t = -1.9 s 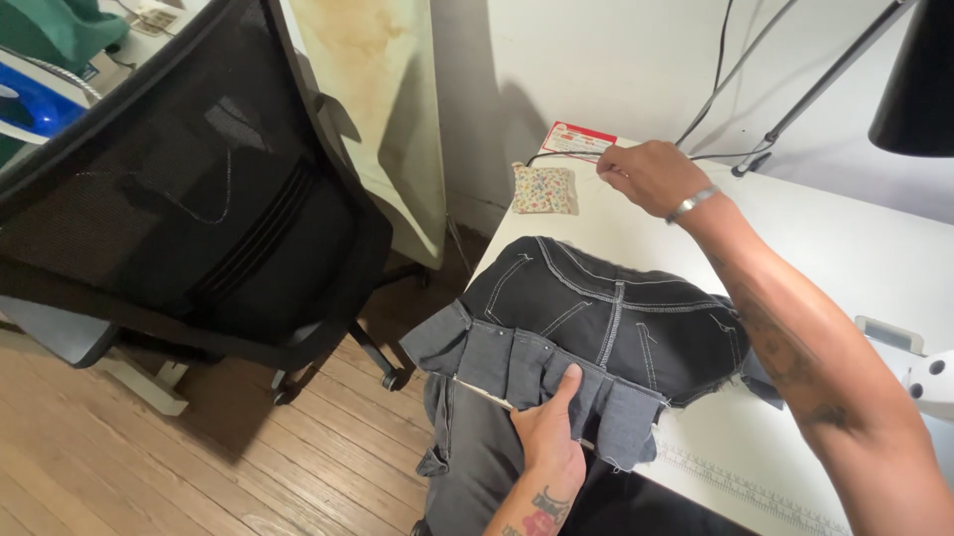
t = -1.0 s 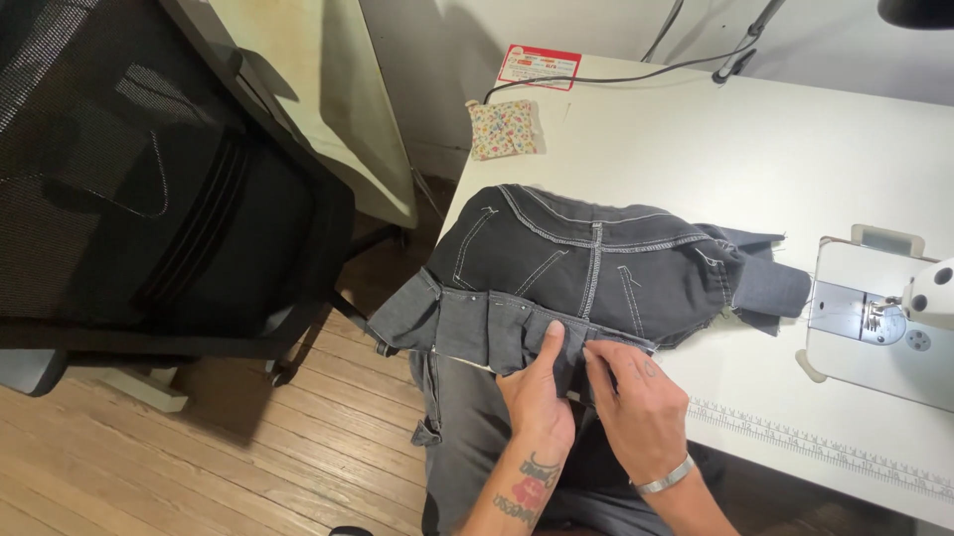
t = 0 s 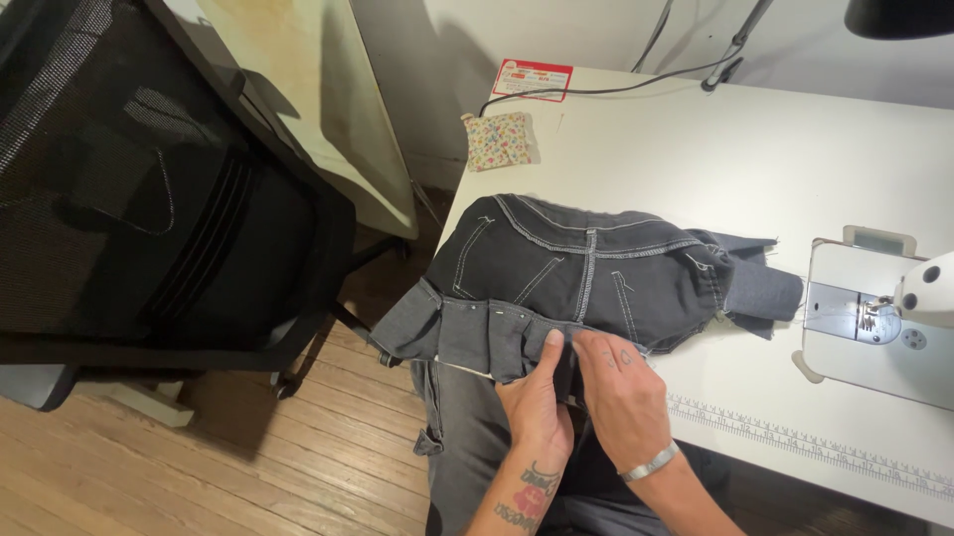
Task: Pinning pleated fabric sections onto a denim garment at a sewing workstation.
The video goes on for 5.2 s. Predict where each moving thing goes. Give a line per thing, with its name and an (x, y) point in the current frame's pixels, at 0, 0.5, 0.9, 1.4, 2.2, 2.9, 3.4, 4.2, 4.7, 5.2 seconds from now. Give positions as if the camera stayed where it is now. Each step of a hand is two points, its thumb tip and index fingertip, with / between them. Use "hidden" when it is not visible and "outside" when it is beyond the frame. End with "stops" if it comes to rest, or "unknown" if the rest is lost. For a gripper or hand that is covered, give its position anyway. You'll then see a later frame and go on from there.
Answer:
left hand: (557, 334)/(534, 324) (552, 333)/(534, 324) (555, 334)/(543, 326) (564, 338)/(555, 334) (536, 337)/(519, 323) (483, 339)/(523, 341) (463, 413)/(546, 360) (498, 398)/(557, 356) (487, 398)/(553, 365) (483, 365)/(565, 346)
right hand: (578, 344)/(577, 338) (584, 343)/(580, 341) (593, 342)/(590, 343) (598, 346)/(593, 345) (660, 365)/(664, 344) (579, 406)/(581, 392) (586, 408)/(588, 387) (603, 396)/(606, 378) (589, 401)/(597, 387) (650, 402)/(653, 392)

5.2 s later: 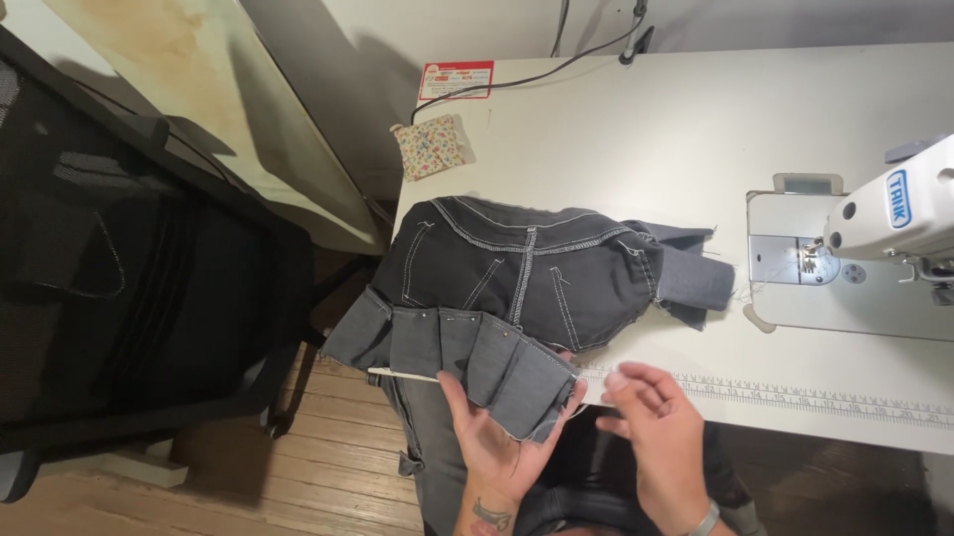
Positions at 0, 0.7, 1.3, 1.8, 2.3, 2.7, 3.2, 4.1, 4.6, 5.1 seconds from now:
left hand: (443, 374)/(522, 340) (533, 386)/(521, 371) (557, 376)/(533, 357) (540, 376)/(530, 367) (562, 373)/(541, 354) (497, 368)/(544, 353) (568, 342)/(552, 340) (570, 338)/(531, 330) (569, 329)/(532, 328) (574, 335)/(535, 344)
right hand: (609, 380)/(613, 370) (599, 335)/(616, 324) (598, 336)/(610, 334) (612, 338)/(618, 344) (578, 359)/(602, 322) (580, 347)/(601, 317) (584, 350)/(609, 314) (574, 245)/(579, 225) (434, 115)/(426, 118) (494, 104)/(497, 112)

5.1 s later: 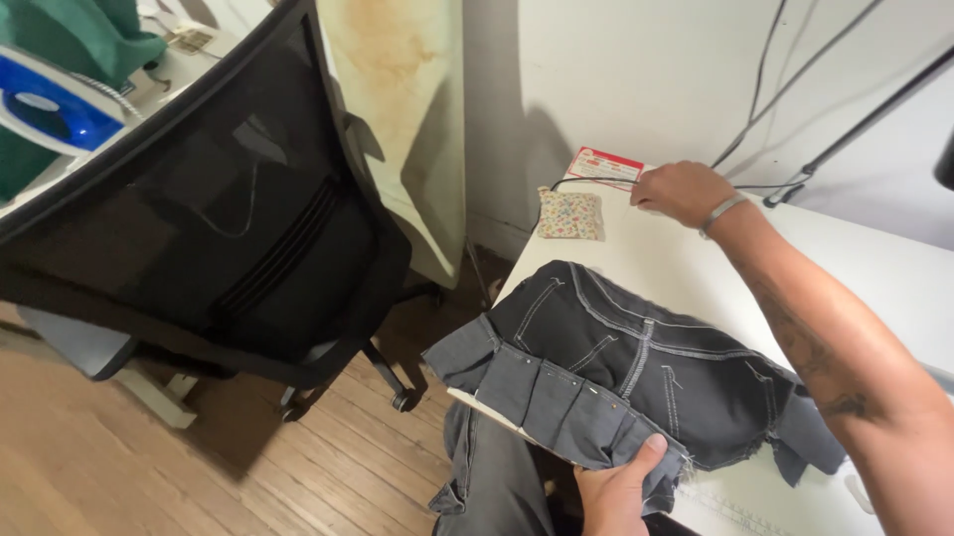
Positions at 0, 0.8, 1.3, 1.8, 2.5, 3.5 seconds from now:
left hand: (659, 438)/(607, 432) (653, 439)/(606, 423) (651, 441)/(614, 422) (649, 436)/(616, 418) (645, 435)/(614, 419) (636, 435)/(609, 415)
right hand: (642, 201)/(639, 209) (638, 203)/(640, 208) (715, 454)/(711, 457) (682, 473)/(690, 476) (668, 483)/(674, 481) (665, 452)/(666, 451)

